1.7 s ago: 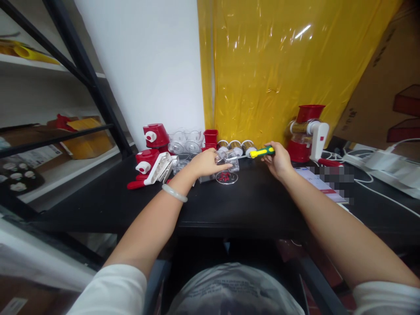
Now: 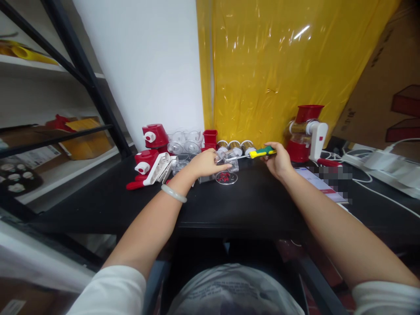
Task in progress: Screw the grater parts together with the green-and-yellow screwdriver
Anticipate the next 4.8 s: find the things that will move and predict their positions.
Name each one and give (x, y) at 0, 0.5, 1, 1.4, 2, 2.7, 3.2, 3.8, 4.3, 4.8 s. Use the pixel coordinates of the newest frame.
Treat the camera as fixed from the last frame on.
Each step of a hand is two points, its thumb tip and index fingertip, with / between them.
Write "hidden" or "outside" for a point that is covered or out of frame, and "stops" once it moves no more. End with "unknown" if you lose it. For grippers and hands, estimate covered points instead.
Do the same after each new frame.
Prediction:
right hand: (269, 144)/(268, 146) (267, 139)/(268, 148) (269, 143)/(267, 146) (266, 139)/(267, 149) (268, 138)/(266, 149) (276, 135)/(266, 149) (277, 143)/(266, 149) (273, 145)/(267, 146) (277, 136)/(264, 148) (268, 145)/(270, 149)

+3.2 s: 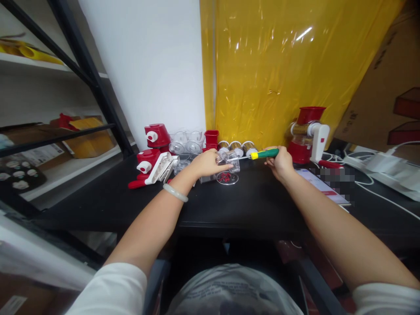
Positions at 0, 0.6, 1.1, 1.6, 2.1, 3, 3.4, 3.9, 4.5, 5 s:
right hand: (278, 144)/(267, 150) (275, 146)/(268, 147) (278, 137)/(265, 149) (270, 145)/(271, 149) (275, 138)/(269, 151) (279, 138)/(270, 156) (274, 139)/(274, 155) (275, 140)/(268, 152) (271, 139)/(264, 159) (268, 139)/(265, 157)

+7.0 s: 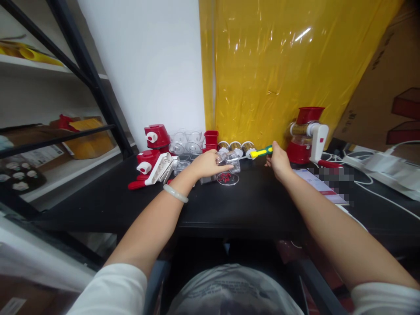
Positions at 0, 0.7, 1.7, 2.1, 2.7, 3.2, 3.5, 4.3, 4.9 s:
right hand: (273, 138)/(271, 152) (275, 142)/(271, 150) (275, 144)/(270, 145) (272, 147)/(270, 144) (269, 153)/(272, 145) (268, 151)/(272, 142) (267, 152)/(273, 142) (268, 150)/(271, 142) (264, 155)/(272, 143)

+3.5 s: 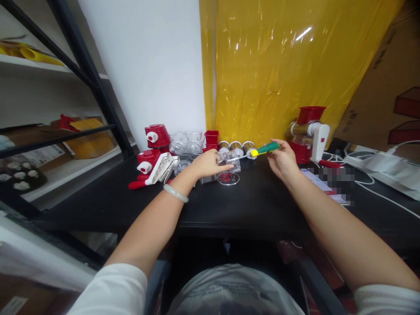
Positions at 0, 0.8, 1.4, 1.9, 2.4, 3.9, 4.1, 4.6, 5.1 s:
right hand: (267, 152)/(273, 142) (269, 151)/(272, 142) (265, 155)/(272, 143) (268, 142)/(270, 141) (267, 144)/(270, 139) (274, 138)/(266, 148) (269, 144)/(266, 148) (275, 139)/(267, 148) (270, 146)/(268, 148)

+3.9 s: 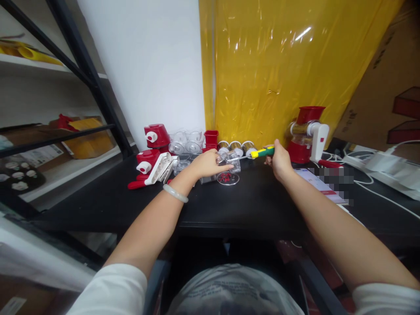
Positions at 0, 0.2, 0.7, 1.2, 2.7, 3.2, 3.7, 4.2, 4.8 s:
left hand: (233, 167)/(218, 167) (233, 167)/(217, 168) (233, 167)/(216, 168) (233, 167)/(216, 168) (225, 137)/(219, 141) unknown
right hand: (274, 138)/(266, 148) (269, 144)/(266, 148) (275, 138)/(266, 148) (269, 145)/(267, 148) (269, 144)/(268, 148) (268, 144)/(267, 148) (266, 141)/(267, 148) unknown

